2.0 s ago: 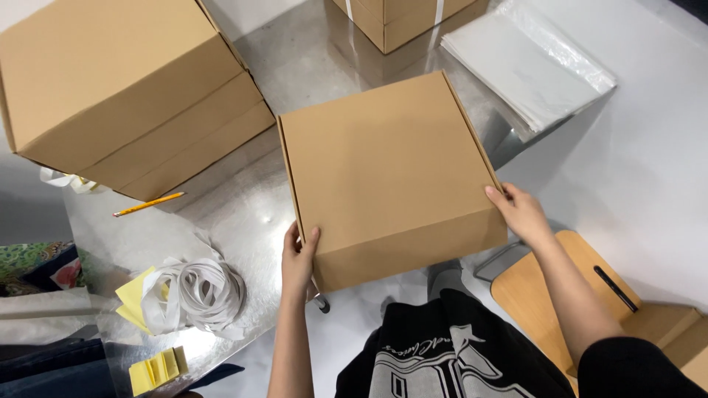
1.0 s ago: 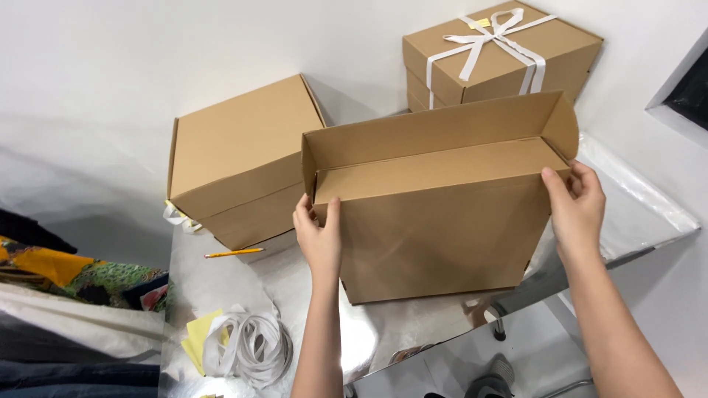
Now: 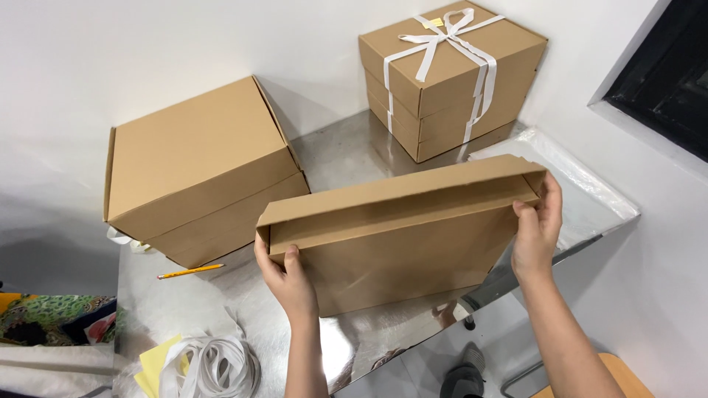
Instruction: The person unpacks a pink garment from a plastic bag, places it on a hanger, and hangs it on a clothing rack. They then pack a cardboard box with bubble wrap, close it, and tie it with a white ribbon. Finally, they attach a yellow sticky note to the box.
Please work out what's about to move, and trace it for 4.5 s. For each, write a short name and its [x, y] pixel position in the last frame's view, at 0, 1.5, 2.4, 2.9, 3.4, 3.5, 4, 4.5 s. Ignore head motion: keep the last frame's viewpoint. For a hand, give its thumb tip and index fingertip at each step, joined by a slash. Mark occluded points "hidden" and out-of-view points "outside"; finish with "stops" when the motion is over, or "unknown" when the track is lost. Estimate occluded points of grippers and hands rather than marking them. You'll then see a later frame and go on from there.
cardboard box: [398, 243] [308, 129] [193, 118] [194, 117] [185, 122] stops
left hand: [293, 249]/[259, 225] outside [104, 185]/[81, 169] [114, 180]/[84, 172] [240, 231]/[211, 208] [264, 228]/[243, 208] [404, 183]/[399, 182] [433, 96]/[414, 114]
right hand: [519, 204]/[538, 169] [473, 124]/[484, 71] [255, 131]/[263, 99] [266, 127]/[270, 106] [340, 180]/[347, 141] [365, 177]/[373, 143] [496, 159]/[488, 155] [554, 90]/[544, 87]

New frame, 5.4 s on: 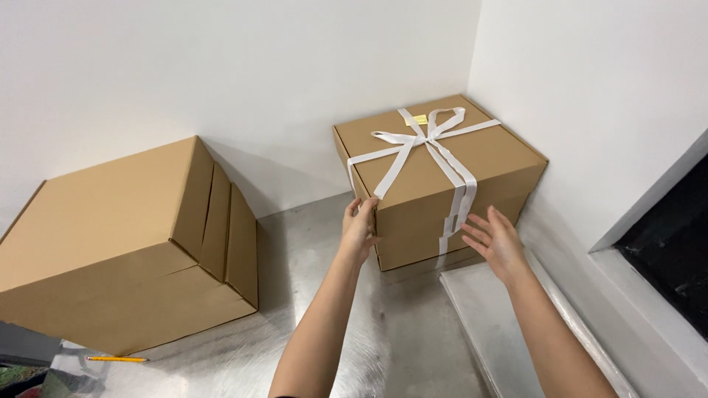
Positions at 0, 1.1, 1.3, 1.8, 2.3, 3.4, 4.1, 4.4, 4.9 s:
cardboard box: [437, 157] [360, 353] outside outside outside stops
white ribbon: [425, 139] [320, 355] outside outside stops
yellow sticky note: [417, 121] [345, 279] [321, 342] [293, 379] [316, 356] outside outside outside outside
left hand: [381, 196]/[360, 199] outside outside outside outside outside outside outside outside
right hand: [490, 205]/[488, 211] outside outside outside/[360, 374] [324, 360]/[328, 349] outside outside outside outside

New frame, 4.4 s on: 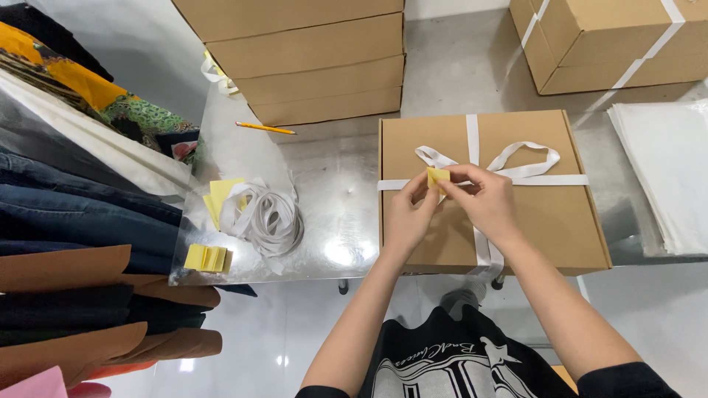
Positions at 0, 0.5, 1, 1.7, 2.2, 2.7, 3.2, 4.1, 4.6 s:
yellow sticky note: [438, 176] [429, 181] [429, 184] [429, 190] [435, 187] [431, 178] [445, 174] [458, 195] [451, 196]
left hand: [440, 186]/[436, 168] [434, 183]/[441, 170] [433, 188]/[438, 170] [434, 193]/[438, 175] [433, 191]/[433, 179] [437, 190]/[413, 162] [447, 191]/[439, 170] [449, 188]/[438, 181] [445, 192]/[441, 187]
right hand: [440, 182]/[442, 169] [439, 197]/[439, 162] [443, 201]/[439, 180] [446, 202]/[441, 188] [459, 182]/[454, 178] [453, 185]/[452, 181] [464, 179]/[469, 160] [458, 201]/[455, 182] [459, 202]/[456, 184]

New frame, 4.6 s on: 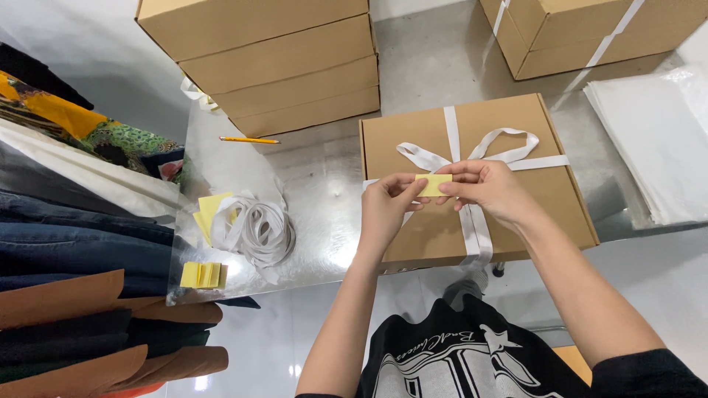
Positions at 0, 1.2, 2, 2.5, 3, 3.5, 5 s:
white ribbon: [462, 161] [462, 161] [462, 161] [462, 161] [462, 161] [462, 161] [483, 213]
yellow sticky note: [434, 185] [262, 265] [252, 270] [196, 244] stops
left hand: [427, 181]/[423, 177] [272, 266]/[271, 270] [252, 263]/[248, 265] [197, 244]/[190, 241] [164, 243]/[161, 241] [325, 196]/[311, 179] [340, 314]/[341, 316]
right hand: [442, 190]/[438, 173] [260, 253]/[266, 249] [250, 254]/[246, 255] [272, 200]/[264, 186] [301, 188]/[292, 181] [495, 164]/[487, 141] [678, 305]/[676, 311]

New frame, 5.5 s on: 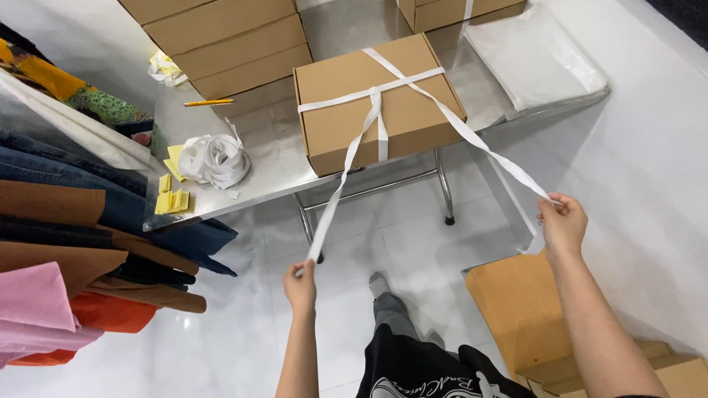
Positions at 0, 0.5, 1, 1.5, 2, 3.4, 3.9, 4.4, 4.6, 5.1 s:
white ribbon: [378, 94] [376, 93] [373, 84] [372, 82] [377, 91] [401, 72] [408, 73] [378, 69] [356, 62] [323, 44]
left hand: [310, 260]/[310, 266] [366, 243]/[359, 236] [392, 146]/[383, 136] [408, 116]/[408, 121] [427, 216]/[426, 206] [388, 102]/[392, 98] [393, 54]/[402, 67] [327, 12]/[338, 11] [256, 22]/[261, 18] [253, 82]/[257, 85]
right hand: [542, 199]/[549, 195] [491, 200]/[500, 188] [436, 165]/[435, 160] [418, 110]/[411, 115] [429, 151]/[417, 154] [444, 104]/[440, 103] [420, 61]/[418, 52] [376, 41]/[374, 56] [356, 37]/[357, 59] outside

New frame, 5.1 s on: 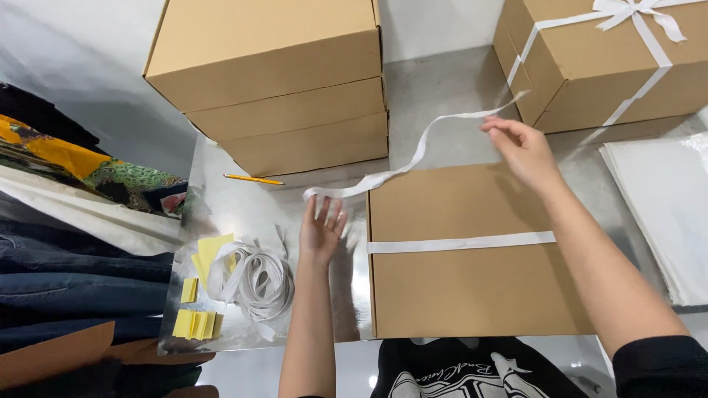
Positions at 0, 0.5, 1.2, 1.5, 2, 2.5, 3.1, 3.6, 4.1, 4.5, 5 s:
cardboard box: [476, 250] [480, 247] [487, 247] [499, 232] [532, 277] [606, 317] [629, 224] [593, 226] [553, 201] [541, 203] [527, 236]
white ribbon: [415, 164] [475, 240] [485, 234] [505, 206] [516, 219] [416, 215] [444, 253] [450, 279] [459, 303] [468, 288] [439, 373]
left hand: [312, 198]/[316, 194] [378, 222]/[376, 213] [389, 218]/[362, 214] [424, 211]/[417, 191] [527, 213]/[521, 208] [384, 154]/[387, 154] [422, 251]/[425, 246] [437, 273]/[431, 257] [437, 296]/[435, 293] [481, 333]/[483, 304] outside
right hand: [490, 135]/[484, 127] [619, 276]/[628, 260] [537, 303]/[526, 315] [554, 269]/[558, 285] [663, 295]/[638, 298] outside outside [705, 262]/[683, 268] [626, 240]/[606, 242] [579, 236]/[560, 250] [557, 309]/[533, 305]

